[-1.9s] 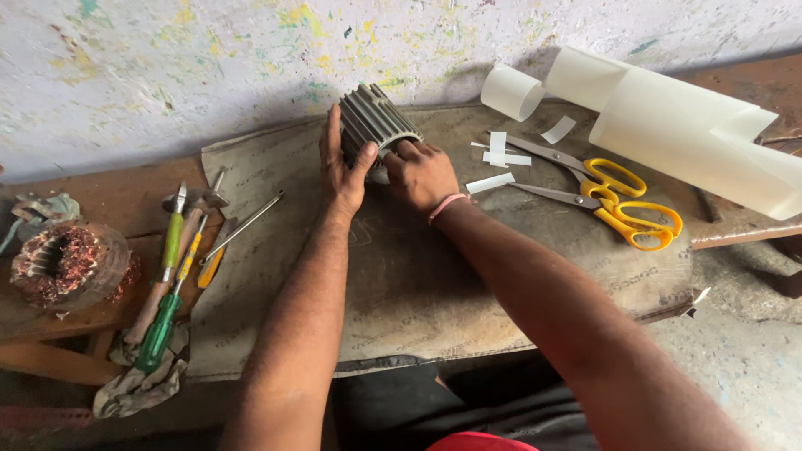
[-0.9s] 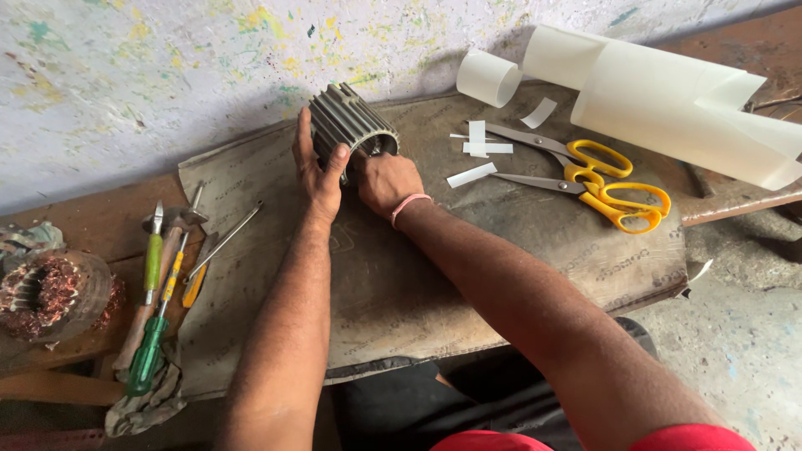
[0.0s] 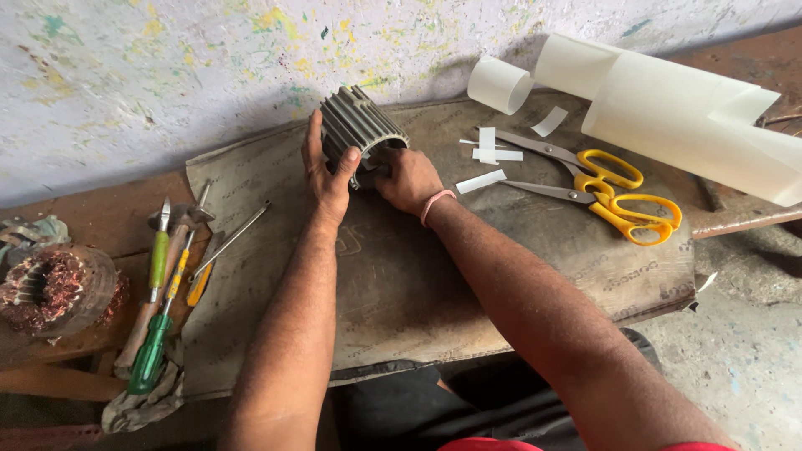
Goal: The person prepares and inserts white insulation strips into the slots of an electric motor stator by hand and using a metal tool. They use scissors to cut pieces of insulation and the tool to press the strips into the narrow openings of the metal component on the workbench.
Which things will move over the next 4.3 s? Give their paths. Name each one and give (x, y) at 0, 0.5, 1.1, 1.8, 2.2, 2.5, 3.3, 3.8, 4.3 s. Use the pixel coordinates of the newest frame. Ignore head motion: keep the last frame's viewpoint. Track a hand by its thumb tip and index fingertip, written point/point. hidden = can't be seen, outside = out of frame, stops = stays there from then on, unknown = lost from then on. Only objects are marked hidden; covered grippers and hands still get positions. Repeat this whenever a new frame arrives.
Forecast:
ribbed grey metal motor stator: (363, 132) (362, 131) (359, 131) (354, 134) (331, 161) stops
yellow-handled scissors: (569, 158) (569, 158) (569, 158) (569, 158) (569, 158) (555, 155) (542, 201) (463, 238) (455, 262)
white insulation strip: hidden hidden hidden hidden (425, 200) (420, 186) (438, 154) (422, 101) (422, 114)
left hand: (356, 152)/(314, 113) (355, 151)/(315, 113) (357, 151)/(314, 113) (363, 155)/(319, 116) (413, 202)/(423, 179) (410, 192)/(409, 191) (434, 154)/(435, 162) (428, 92)/(431, 104) (428, 98)/(431, 107)
right hand: (380, 179)/(373, 160) (379, 179)/(374, 159) (373, 179)/(378, 175) (370, 163)/(386, 158) (431, 197)/(435, 191) (562, 173)/(557, 158) (575, 208)/(563, 151) (511, 266)/(496, 213) (512, 268)/(498, 210)

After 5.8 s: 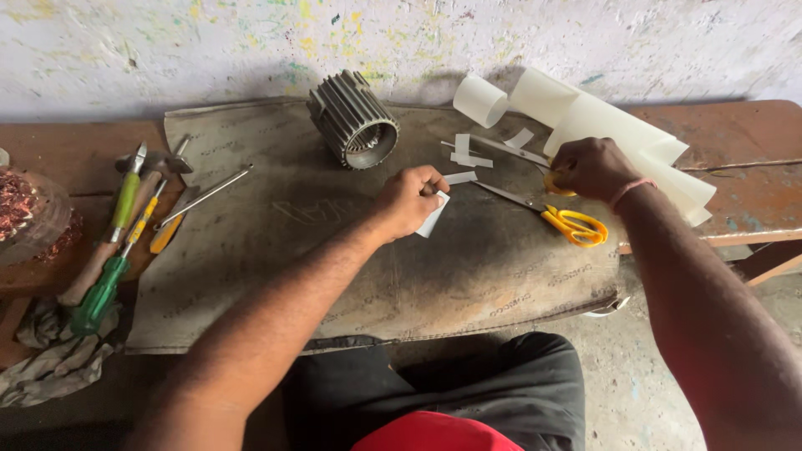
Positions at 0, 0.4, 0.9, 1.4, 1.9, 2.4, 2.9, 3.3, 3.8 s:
yellow-handled scissors: (539, 160) (521, 154) stops
yellow-handled scissors: (546, 212) (546, 212) (546, 212) (546, 212) (546, 212) (546, 212) (526, 180) (539, 193) (535, 197)
white insulation strip: (432, 214) (441, 221) (442, 229) (442, 230) (441, 231) (441, 229) (454, 222) (455, 217) (449, 216)
left hand: (441, 200)/(444, 190) (445, 206)/(439, 203) (433, 210)/(430, 204) (428, 215)/(427, 210) (426, 217)/(426, 215) (428, 229)/(427, 223) (455, 222)/(435, 214) (449, 230)/(436, 217) (449, 234)/(435, 219)
right hand: (556, 178)/(557, 168) (520, 171)/(518, 174) (444, 216)/(443, 205) (442, 218)/(442, 212) (444, 221)/(446, 217) (486, 200)/(471, 190) (493, 180)/(483, 179) (466, 206)/(465, 205) (453, 214)/(463, 213)

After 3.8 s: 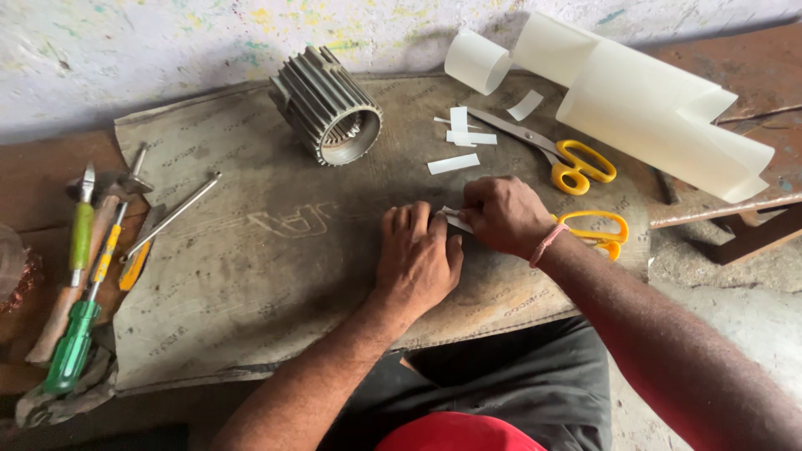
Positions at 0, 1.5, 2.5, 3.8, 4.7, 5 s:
yellow-handled scissors: (570, 231) (559, 211) (591, 200) (575, 192) stops
white insulation strip: (456, 219) (444, 207) (459, 204) (416, 168) (419, 167) (422, 164)
left hand: (457, 241)/(440, 223) (425, 223)/(444, 178) (436, 200)/(442, 194) (406, 164)/(407, 157) (398, 141)/(394, 141) (280, 70)/(281, 86)
right hand: (461, 213)/(474, 210) (478, 222)/(445, 204) (497, 187)/(498, 168) (422, 180)/(415, 157) (424, 174)/(425, 164) (424, 173)/(428, 161)

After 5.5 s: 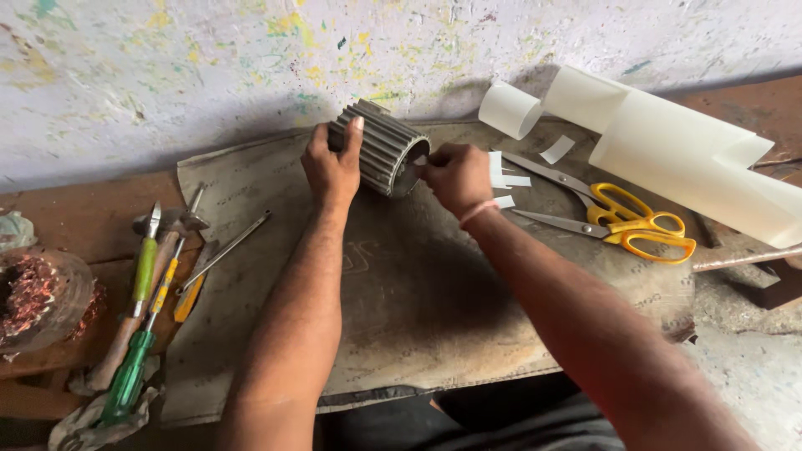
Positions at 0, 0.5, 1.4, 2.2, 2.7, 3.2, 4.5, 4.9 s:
left hand: (359, 118)/(344, 128) (358, 119)/(344, 130) (354, 120)/(343, 132) (352, 121)/(341, 126) (354, 122)/(340, 128) (353, 123)/(341, 130) (350, 130)/(346, 127) (349, 133)/(351, 131)
right hand: (422, 167)/(427, 162) (406, 163)/(409, 155) (403, 169)/(396, 156) (407, 182)/(395, 163) (408, 185)/(399, 161) (406, 183)/(409, 166) (425, 166)/(431, 145) (418, 168)/(424, 149)

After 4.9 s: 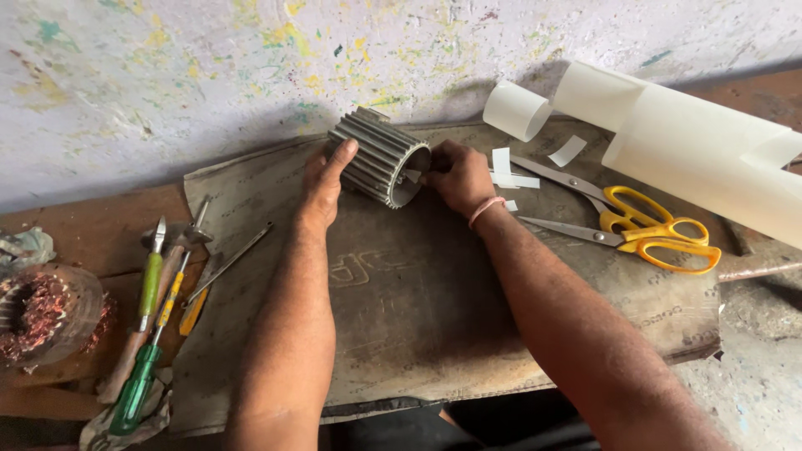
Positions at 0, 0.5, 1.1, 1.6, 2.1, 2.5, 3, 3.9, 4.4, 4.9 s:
left hand: (350, 146)/(355, 142) (353, 148)/(357, 145) (345, 132)/(354, 124) (349, 133)/(360, 127) (349, 133)/(361, 127) (349, 134)/(355, 125) (346, 135)/(363, 133) (347, 137)/(353, 135) (347, 134)/(355, 124) (348, 135)/(357, 129)

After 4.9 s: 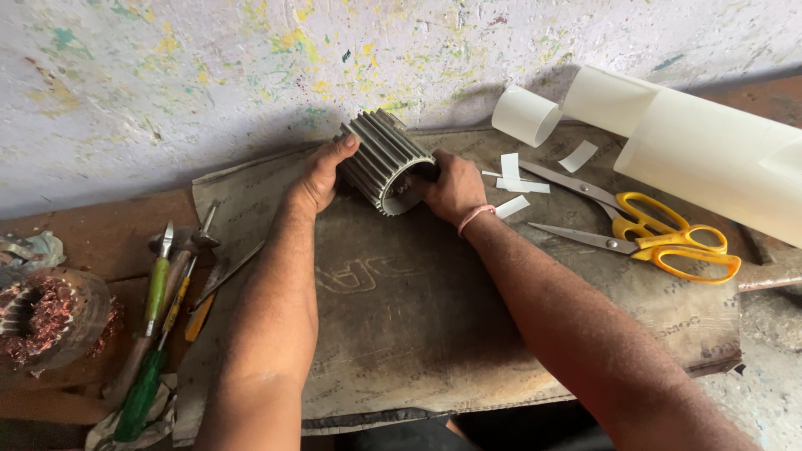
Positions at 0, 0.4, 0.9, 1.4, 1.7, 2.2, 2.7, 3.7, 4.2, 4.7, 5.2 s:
green-handled cutting pliers: (158, 279) (158, 279) (158, 279) (158, 279) (158, 279) (157, 242) (144, 249) (135, 261) stops
yellow-handled flat blade: (204, 304) (204, 304) (204, 304) (204, 304) (204, 304) (204, 304) (204, 304) (200, 306) (375, 154) (450, 129) (410, 148)
left hand: (350, 141)/(361, 137) (349, 141)/(359, 134) (348, 141)/(364, 138) (351, 142)/(359, 140) (352, 145)/(353, 131) (215, 274)/(187, 229) (156, 253)/(152, 230) (221, 269)/(209, 258) (361, 148)/(358, 148) (360, 117)/(363, 130) (359, 140)/(362, 146)
right hand: (411, 180)/(430, 172) (416, 180)/(428, 169) (413, 180)/(431, 171) (409, 178)/(428, 170) (411, 179)/(432, 172) (423, 180)/(435, 171) (415, 184)/(431, 175) (416, 185)/(429, 176) (447, 166)/(462, 127) (459, 150)/(459, 120) (436, 163)/(421, 142)

